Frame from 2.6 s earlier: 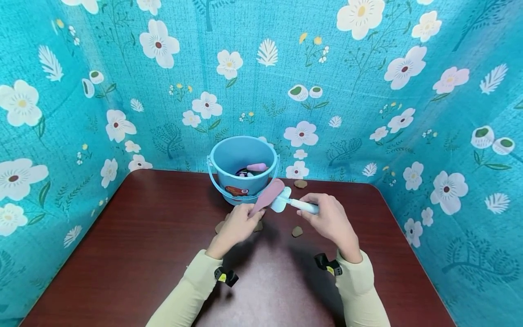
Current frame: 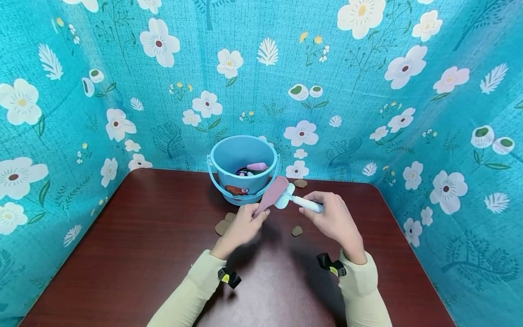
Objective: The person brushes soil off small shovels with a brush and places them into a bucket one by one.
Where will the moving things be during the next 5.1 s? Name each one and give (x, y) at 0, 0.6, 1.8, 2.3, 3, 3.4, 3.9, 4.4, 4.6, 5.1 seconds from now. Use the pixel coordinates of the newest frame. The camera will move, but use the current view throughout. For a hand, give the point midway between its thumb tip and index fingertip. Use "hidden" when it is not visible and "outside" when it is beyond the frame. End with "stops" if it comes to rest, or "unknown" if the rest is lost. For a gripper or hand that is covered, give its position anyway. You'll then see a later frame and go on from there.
pink brush: (271, 195) (258, 187) (263, 192) (256, 186) (264, 192) (252, 187) (272, 194) (262, 191) (257, 188) (246, 185)
light blue shovel with white handle: (294, 199) (295, 197) (290, 199) (288, 197) (290, 195) (291, 193) (289, 195) (291, 194) (293, 195) (298, 184)
left hand: (269, 218) (257, 208) (260, 212) (255, 207) (264, 214) (253, 207) (269, 217) (261, 212) (256, 209) (246, 207)
right hand: (306, 208) (307, 206) (302, 208) (301, 207) (302, 203) (303, 202) (300, 203) (303, 203) (304, 203) (309, 191)

